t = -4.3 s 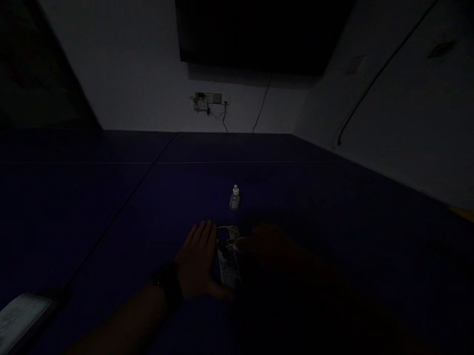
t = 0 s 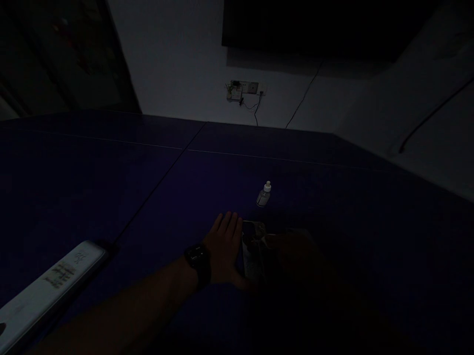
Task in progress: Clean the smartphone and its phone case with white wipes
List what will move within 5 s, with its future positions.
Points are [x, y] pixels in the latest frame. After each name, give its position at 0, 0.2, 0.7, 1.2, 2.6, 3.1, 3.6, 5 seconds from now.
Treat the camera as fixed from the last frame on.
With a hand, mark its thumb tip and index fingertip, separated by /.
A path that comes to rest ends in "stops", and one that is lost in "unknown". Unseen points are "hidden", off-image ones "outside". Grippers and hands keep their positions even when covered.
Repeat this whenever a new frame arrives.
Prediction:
white wipe: [266, 240] [266, 243] [263, 237] [260, 242] [246, 240] [250, 246] [254, 242] [258, 253]
left hand: [254, 285]/[243, 222] [255, 285]/[243, 222] [255, 289]/[243, 223] [255, 292]/[244, 223] [255, 296]/[243, 223] [251, 295]/[243, 223] [254, 296]/[244, 223] [255, 298]/[244, 223]
right hand: [280, 248]/[265, 245] [275, 251]/[262, 248] [274, 251]/[261, 247] [271, 252]/[262, 251] [258, 254]/[245, 246] [263, 255]/[250, 252] [264, 254]/[249, 246] [274, 272]/[256, 258]

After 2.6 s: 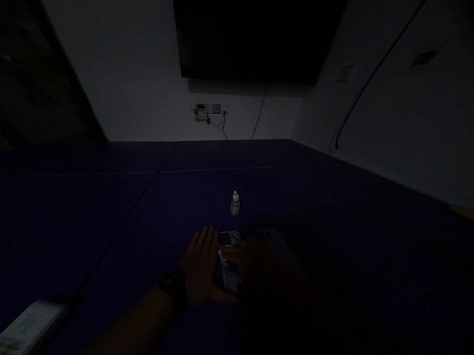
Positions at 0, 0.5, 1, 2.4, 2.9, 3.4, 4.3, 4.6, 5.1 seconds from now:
white wipe: [224, 252] [229, 257] [232, 252] [237, 262] [247, 261] [246, 263] [245, 267] [240, 260] [247, 260]
right hand: [236, 263]/[224, 259] [241, 263]/[229, 263] [242, 262]/[228, 257] [253, 277]/[235, 267] [258, 271]/[244, 268] unknown

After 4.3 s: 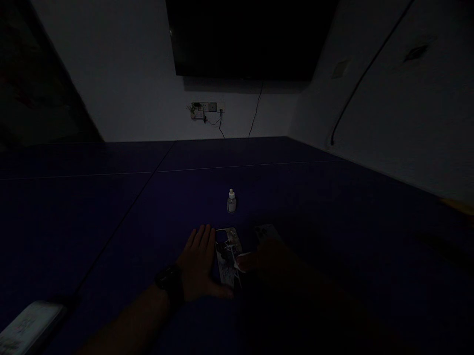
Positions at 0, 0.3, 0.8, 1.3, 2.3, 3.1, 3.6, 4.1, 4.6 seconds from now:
white wipe: [241, 262] [236, 256] [243, 256] [238, 251] [226, 254] [223, 256] [228, 262] [233, 256] [226, 254]
left hand: [231, 302]/[217, 232] [232, 302]/[217, 232] [231, 302]/[217, 231] [231, 299]/[216, 232] [233, 298]/[218, 232] [233, 292]/[217, 233] [233, 292]/[217, 232] [234, 294]/[217, 232] [235, 297]/[218, 233]
right hand: [253, 269]/[241, 269] [253, 265]/[237, 260] [252, 264]/[242, 262] [252, 259]/[237, 256] [240, 266]/[226, 260] [236, 275]/[221, 262] [237, 271]/[226, 268] [241, 267]/[226, 263] [238, 269]/[223, 259]

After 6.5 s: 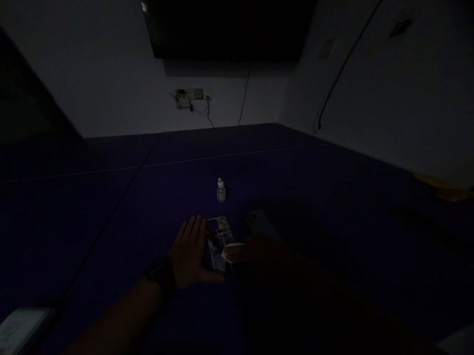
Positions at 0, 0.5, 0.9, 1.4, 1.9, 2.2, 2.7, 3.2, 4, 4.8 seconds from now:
white wipe: [229, 252] [238, 249] [237, 247] [229, 250] [220, 251] [227, 251] [219, 251] [216, 257] [217, 256] [219, 255]
right hand: [246, 263]/[228, 260] [249, 258]/[233, 260] [248, 256]/[230, 256] [244, 260]/[226, 259] [231, 269]/[214, 260] [237, 261]/[223, 257] [235, 263]/[217, 258] [232, 272]/[212, 265] [234, 272]/[214, 262] [236, 268]/[216, 258]

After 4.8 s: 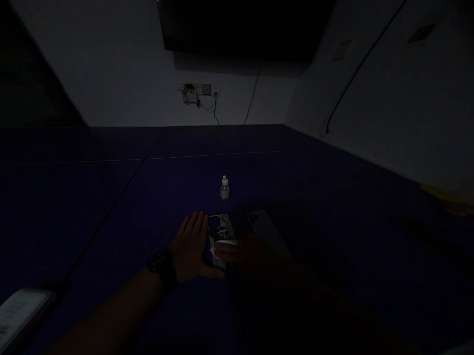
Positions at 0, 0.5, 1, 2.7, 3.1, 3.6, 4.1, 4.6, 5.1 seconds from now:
patterned phone case: [222, 241] [222, 241] [222, 241] [222, 241] [222, 242] [230, 223] [226, 227] [226, 229] [220, 226]
white wipe: [220, 251] [222, 258] [219, 259] [233, 258] [230, 246] [257, 233] [259, 238] [264, 235] [275, 207]
left hand: [224, 281]/[210, 218] [221, 279]/[210, 218] [221, 279]/[210, 218] [218, 286]/[210, 217] [217, 283]/[210, 218] [223, 248]/[210, 208] [217, 246]/[214, 213] [217, 251]/[215, 218] [217, 253]/[216, 222]
right hand: [236, 265]/[216, 254] [239, 275]/[217, 266] [240, 283]/[214, 274] [245, 275]/[228, 268] [240, 278]/[225, 254] [245, 235]/[233, 226] [250, 224]/[243, 230] [258, 226]/[250, 222] [277, 207]/[269, 204]

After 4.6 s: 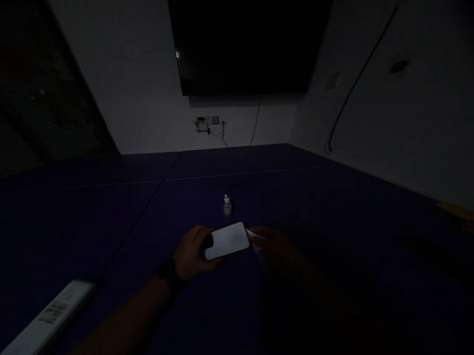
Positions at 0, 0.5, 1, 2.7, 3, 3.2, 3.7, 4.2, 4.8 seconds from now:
patterned phone case: [225, 241] [219, 237] [208, 226] [195, 244] [196, 247] stops
white wipe: [257, 246] [268, 222] [275, 217] [269, 223] [269, 222] [276, 211] [291, 216] [281, 220] [266, 233]
left hand: [218, 260]/[216, 230] [215, 258]/[217, 234] [208, 250]/[217, 227] [201, 212]/[204, 212] unknown
right hand: [250, 237]/[246, 234] [269, 221]/[264, 219] [276, 217]/[273, 214] [270, 226]/[267, 219] [271, 222]/[268, 218] [276, 213]/[272, 210] [290, 213]/[291, 217] [279, 214]/[278, 217] [274, 242]/[258, 236]

